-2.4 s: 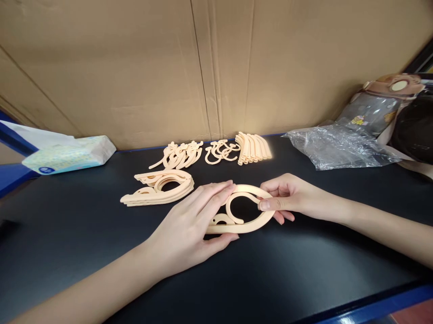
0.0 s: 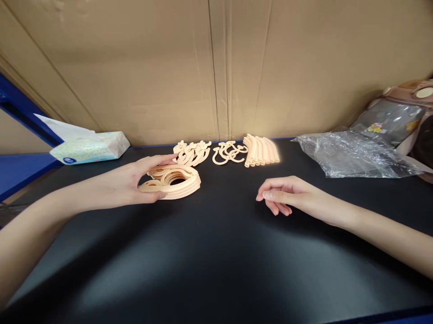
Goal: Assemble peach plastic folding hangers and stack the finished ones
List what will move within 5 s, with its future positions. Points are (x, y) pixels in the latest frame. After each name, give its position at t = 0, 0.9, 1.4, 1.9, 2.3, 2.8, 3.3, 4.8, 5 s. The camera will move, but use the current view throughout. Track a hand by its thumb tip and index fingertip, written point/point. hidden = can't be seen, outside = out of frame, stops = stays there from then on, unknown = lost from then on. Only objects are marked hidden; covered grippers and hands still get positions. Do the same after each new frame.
left hand: (165, 187)/(174, 157) (153, 186)/(162, 155) (153, 186)/(161, 155) (152, 191)/(161, 156) (153, 194)/(160, 156) (152, 192)/(161, 157) (154, 191)/(162, 156) (227, 223)/(243, 204) (232, 214)/(242, 198)
right hand: (261, 195)/(259, 205) (260, 197)/(261, 206) (261, 197)/(261, 206) (261, 197)/(262, 207) (261, 197)/(262, 207) (261, 197)/(262, 208) (261, 197)/(262, 208) (268, 170)/(267, 177) (277, 143)/(278, 141)

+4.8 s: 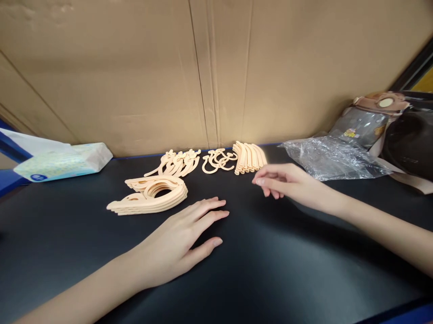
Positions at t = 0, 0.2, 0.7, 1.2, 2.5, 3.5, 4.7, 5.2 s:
curved peach hanger arm with end holes: hidden hidden (262, 155) (262, 149) (239, 239) stops
curved peach hanger arm with end holes: hidden hidden (259, 156) (259, 147) (238, 231) (238, 229) (235, 230) (235, 230)
left hand: (218, 238)/(233, 216) (222, 228)/(233, 210) (220, 224)/(231, 207) (221, 224)/(231, 207) (221, 244)/(229, 236) (221, 244)/(228, 237) (201, 222)/(226, 208) (199, 222)/(225, 208)
right hand: (256, 180)/(256, 187) (264, 151)/(265, 150) (258, 150)/(260, 148) (265, 151)/(268, 144) (244, 240)/(245, 234) (243, 249)/(249, 231) (233, 164)/(236, 166) (232, 155)/(232, 160)

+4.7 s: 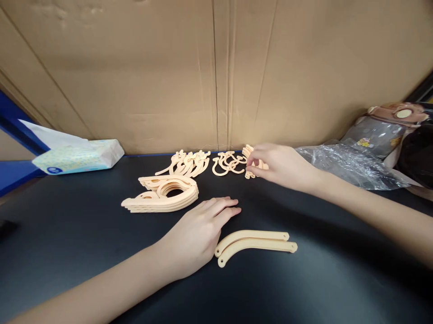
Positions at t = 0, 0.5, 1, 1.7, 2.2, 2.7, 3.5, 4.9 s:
peach plastic hanger hook: (237, 166) (236, 164) (236, 182) (226, 212) stops
left hand: (216, 224)/(241, 212) (215, 225)/(240, 212) (213, 224)/(232, 222) (213, 215)/(231, 200) (211, 214)/(228, 196) (209, 188)/(219, 173) (211, 160)/(188, 164) (203, 154)/(200, 153)
right hand: (249, 168)/(252, 170) (245, 158)/(245, 163) (241, 190)/(247, 193) (227, 229)/(235, 226) (228, 225)/(232, 223) (249, 211)/(252, 214) (271, 211)/(271, 215) (270, 212)/(269, 215)

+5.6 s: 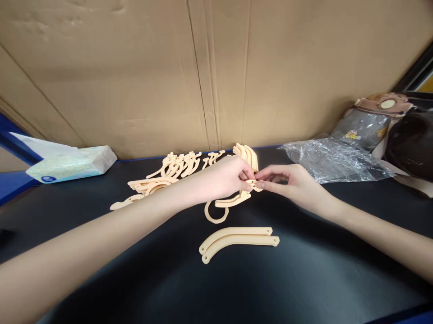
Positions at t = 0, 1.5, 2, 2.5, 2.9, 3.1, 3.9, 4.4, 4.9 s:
peach plastic hanger hook: (210, 211) (210, 211) (210, 211) (212, 211) (210, 207) (212, 204) (222, 227) (229, 204) (229, 200)
left hand: (255, 188)/(255, 188) (234, 217)/(237, 200) (224, 209)/(228, 189) (211, 223)/(216, 219) (209, 222)/(211, 220) (208, 224)/(214, 220) (224, 262)/(216, 250) (212, 228)/(208, 219) (210, 221)/(210, 212)
right hand: (256, 184)/(253, 184) (257, 186)/(256, 188) (258, 184)/(256, 184) (256, 194)/(251, 195) (251, 201)/(246, 202) (251, 204)/(241, 201) (243, 221)/(233, 214) (242, 233)/(244, 219) (244, 229)/(238, 218)

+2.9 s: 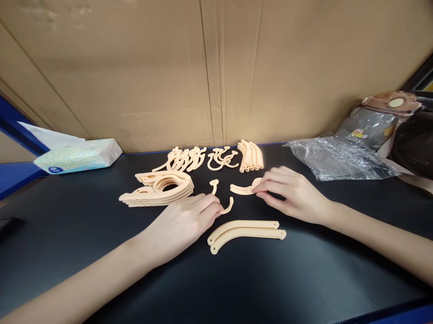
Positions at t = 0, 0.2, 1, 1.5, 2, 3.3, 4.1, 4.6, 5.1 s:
curved peach hanger arm with end holes: (246, 232) (246, 232) (246, 232) (246, 232) (246, 232) (247, 232) (256, 250) (254, 245) (204, 235)
peach plastic hanger hook: (217, 200) (220, 197) (231, 218) (237, 196) (237, 193) (247, 188) stops
left hand: (219, 212)/(220, 211) (219, 214)/(224, 211) (236, 249)/(228, 239) (223, 218)/(218, 209) (221, 211)/(221, 203) (231, 251)/(221, 243) (229, 241)/(225, 239) (226, 218)/(227, 216) (218, 196)/(218, 208)
right hand: (260, 193)/(255, 195) (260, 196)/(250, 194) (254, 211)/(242, 206) (252, 223)/(254, 210) (255, 219)/(248, 209) (252, 203)/(248, 202) stops

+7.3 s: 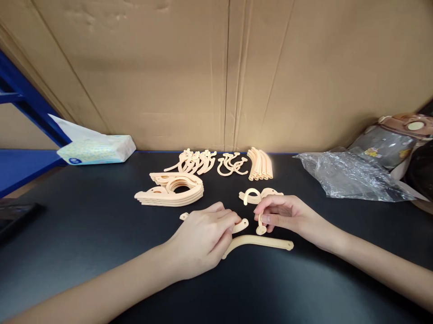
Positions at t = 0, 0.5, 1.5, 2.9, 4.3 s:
curved peach hanger arm with end holes: (214, 224) (215, 225) (215, 227) (228, 226) (226, 225)
peach plastic hanger hook: (258, 202) (261, 206) (260, 205) (268, 204) (265, 206)
left hand: (229, 228)/(234, 237) (231, 225)/(229, 239) (234, 224)/(232, 237) (240, 237)/(250, 235) (239, 236)/(251, 228)
right hand: (260, 218)/(256, 218) (263, 223)/(258, 221) (262, 223)/(258, 222) (267, 217)/(268, 220) (262, 216)/(261, 221)

